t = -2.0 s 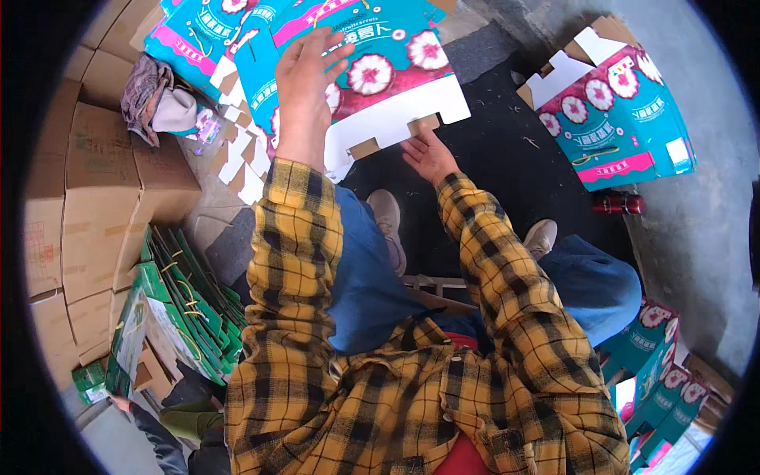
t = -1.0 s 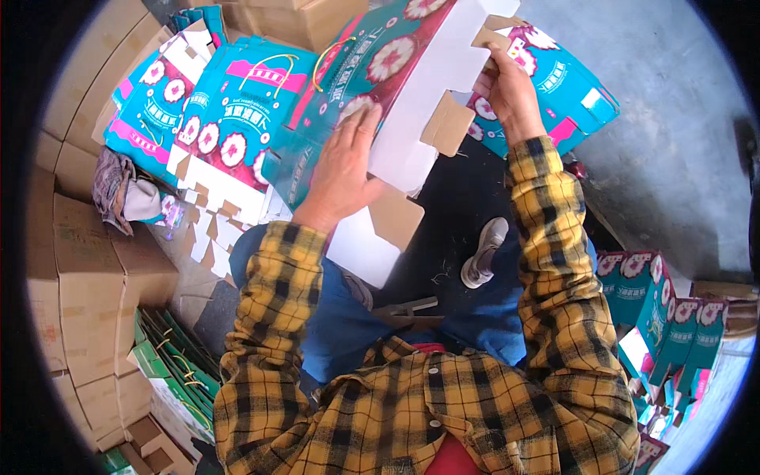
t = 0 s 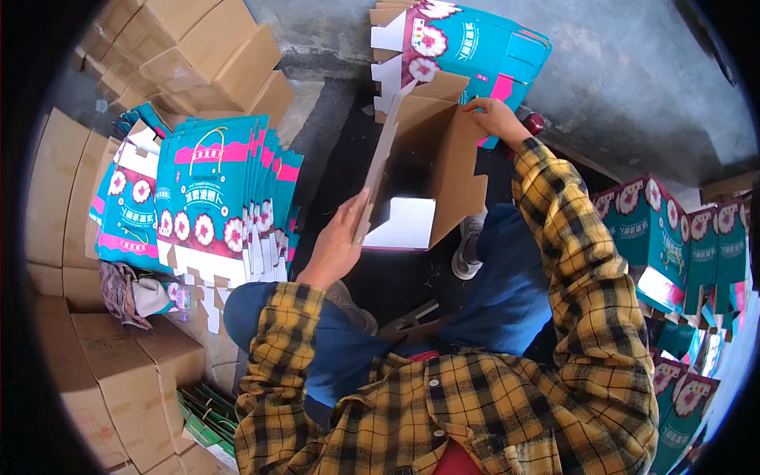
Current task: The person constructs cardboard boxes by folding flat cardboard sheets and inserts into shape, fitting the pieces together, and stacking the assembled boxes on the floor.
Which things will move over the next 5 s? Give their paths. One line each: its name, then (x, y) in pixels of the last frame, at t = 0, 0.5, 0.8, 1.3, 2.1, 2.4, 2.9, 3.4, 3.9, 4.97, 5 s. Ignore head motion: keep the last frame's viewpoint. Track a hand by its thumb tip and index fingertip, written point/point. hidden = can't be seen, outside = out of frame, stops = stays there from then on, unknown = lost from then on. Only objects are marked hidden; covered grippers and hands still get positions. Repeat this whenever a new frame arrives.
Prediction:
teal and pink cardboard gift box: (425, 164) (426, 170) (422, 174) (423, 183) (411, 185) (390, 193) (390, 192) (385, 207) (411, 226) (407, 221) (417, 221)
right hand: (475, 112)/(467, 106) (465, 102)/(460, 96) (459, 94)/(459, 82) (453, 122)/(439, 119) (444, 128)/(443, 119) (446, 136)/(453, 142) (434, 199)/(408, 174) (428, 161)/(430, 141) (452, 131)/(454, 154) (458, 157)/(456, 162) (463, 157)/(462, 161)

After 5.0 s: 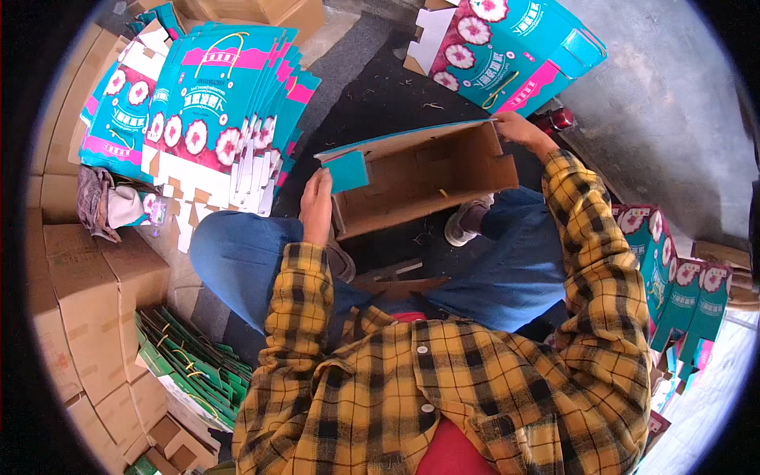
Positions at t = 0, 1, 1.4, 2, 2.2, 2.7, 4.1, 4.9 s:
teal and pink cardboard gift box: (418, 173) (396, 163) (393, 167) (398, 164) (401, 168) (400, 170) (413, 149) (680, 259)
left hand: (316, 178)/(316, 170) (339, 171)/(328, 170) (336, 177)/(323, 172) (327, 173)/(317, 168) (348, 197)/(335, 183) (348, 199)/(340, 187) (349, 173)/(350, 173) (629, 243)/(647, 204)
right hand: (478, 121)/(475, 126) (447, 143)/(454, 140) (453, 94)/(457, 108) (449, 147)/(450, 108) (455, 139)/(460, 103) (472, 150)/(472, 129) (470, 125)/(476, 113) (671, 332)/(675, 327)

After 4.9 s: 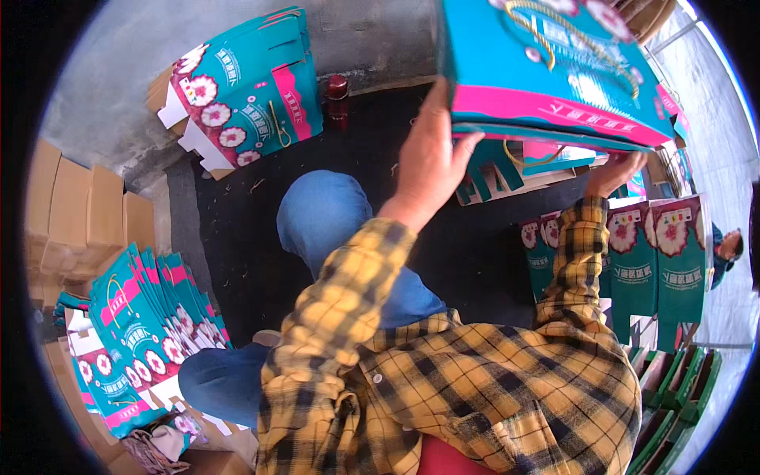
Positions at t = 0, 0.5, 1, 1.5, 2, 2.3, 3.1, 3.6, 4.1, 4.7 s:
teal and pink cardboard gift box: (552, 77) (543, 87) (565, 96) (562, 88) (559, 96) (561, 93) (583, 85) (590, 118) (597, 112) (574, 123)
left hand: (469, 133)/(441, 81) (496, 153)/(494, 109) (497, 175)/(505, 135) (464, 179)/(464, 143) (434, 214)/(434, 179) (425, 222)/(425, 188) (422, 224)/(420, 195) (442, 225)/(438, 196) (564, 200)/(554, 155) (477, 221)/(479, 194)
right hand: (621, 142)/(622, 133) (596, 141)/(618, 134) (556, 116)/(577, 91) (546, 134)/(576, 125) (529, 144)/(537, 144) (570, 143)/(576, 139) (608, 117)/(611, 110) (634, 164)/(635, 158) (634, 173)/(632, 173) (584, 186)/(590, 187)

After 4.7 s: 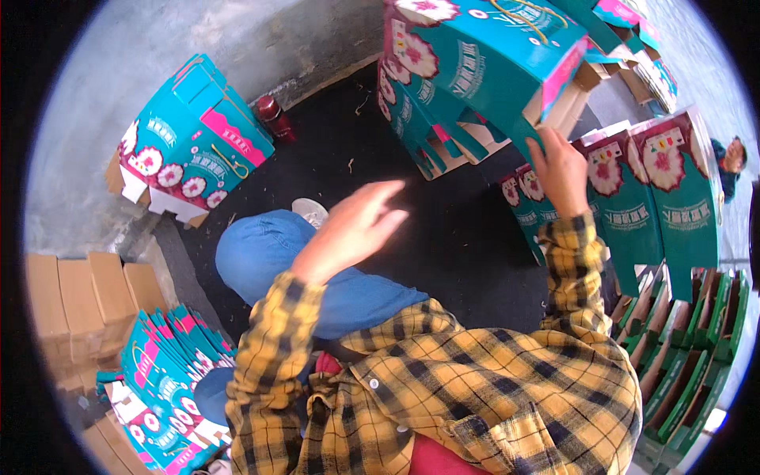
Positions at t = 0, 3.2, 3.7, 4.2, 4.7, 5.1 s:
teal and pink cardboard gift box: (493, 65) (444, 31) stops

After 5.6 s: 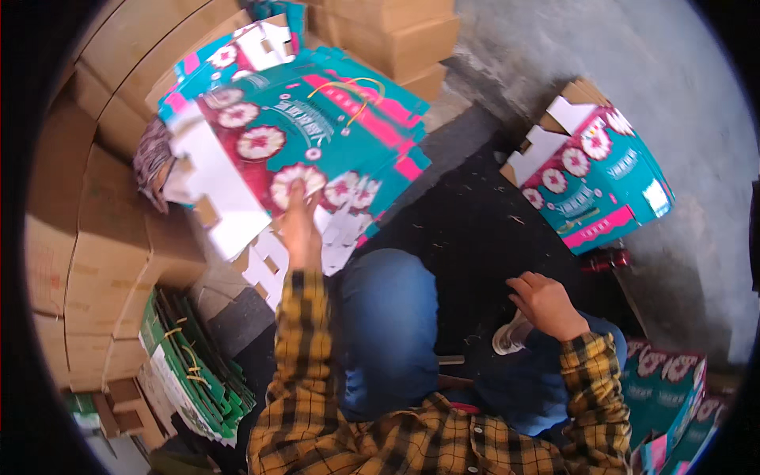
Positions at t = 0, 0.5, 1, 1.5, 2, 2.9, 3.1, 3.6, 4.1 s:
teal and pink cardboard gift box: (285, 137) (554, 212) (554, 248) (564, 263) (572, 259) (582, 284) (578, 276) (572, 274) (545, 280)
left hand: (296, 179)/(304, 177) (437, 199)/(434, 180) (467, 191)/(456, 150) (522, 268)/(522, 217) (473, 283)/(502, 252) (489, 340)/(503, 314) (498, 317)/(501, 300) (517, 318)/(522, 297) (452, 274)/(448, 252)
right hand: (519, 295)/(518, 281) (634, 239)/(654, 221) (588, 265)/(574, 266) (565, 231)/(550, 231) (600, 216)/(589, 223) (592, 228)/(587, 227) (587, 229)/(580, 227) (601, 224)/(594, 217) (590, 238)/(567, 239)

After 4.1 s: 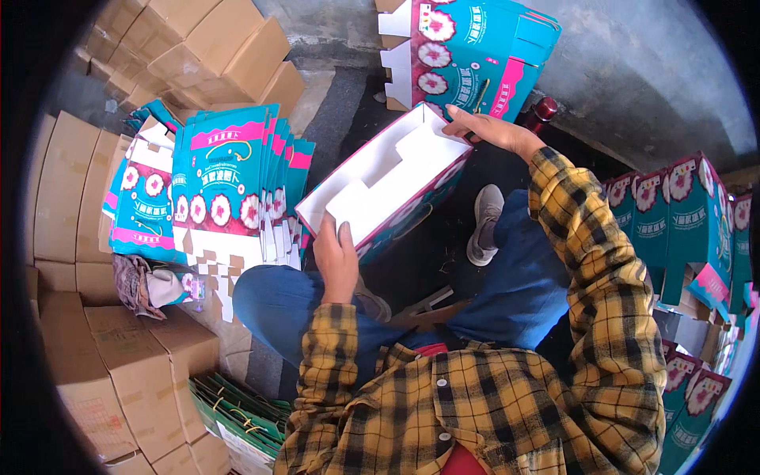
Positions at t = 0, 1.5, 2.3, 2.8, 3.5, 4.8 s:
teal and pink cardboard gift box: (386, 178) (421, 222) (402, 188) (409, 198) (410, 208) (408, 209)
left hand: (349, 225)/(333, 209) (320, 224)/(340, 223) (320, 225)/(330, 221) (362, 220)/(357, 224) (341, 229)/(341, 228) (370, 245)/(364, 233)
right hand: (451, 108)/(447, 124) (463, 133)/(459, 159) (479, 140)/(470, 148) (444, 152)/(457, 155) (453, 140)/(470, 136) (469, 214)/(466, 186)

